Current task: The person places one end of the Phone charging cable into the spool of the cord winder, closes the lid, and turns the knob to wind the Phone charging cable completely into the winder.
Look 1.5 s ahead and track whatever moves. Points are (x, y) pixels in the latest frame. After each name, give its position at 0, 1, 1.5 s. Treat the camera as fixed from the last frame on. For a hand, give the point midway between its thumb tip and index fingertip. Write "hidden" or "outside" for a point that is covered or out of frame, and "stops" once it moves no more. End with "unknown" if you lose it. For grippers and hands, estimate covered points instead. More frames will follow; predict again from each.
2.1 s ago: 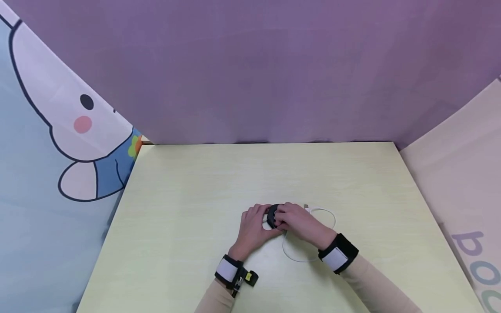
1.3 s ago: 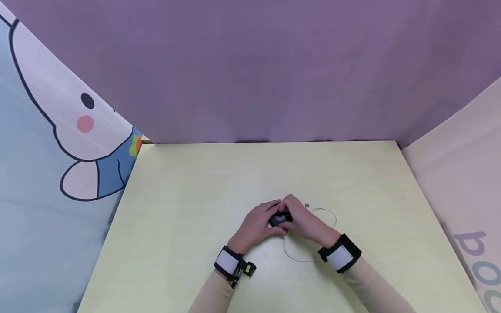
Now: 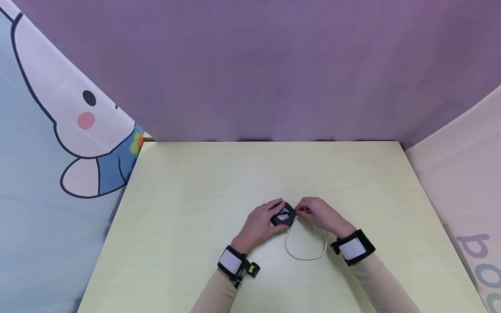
right hand: (295, 214) (288, 218) (285, 213)

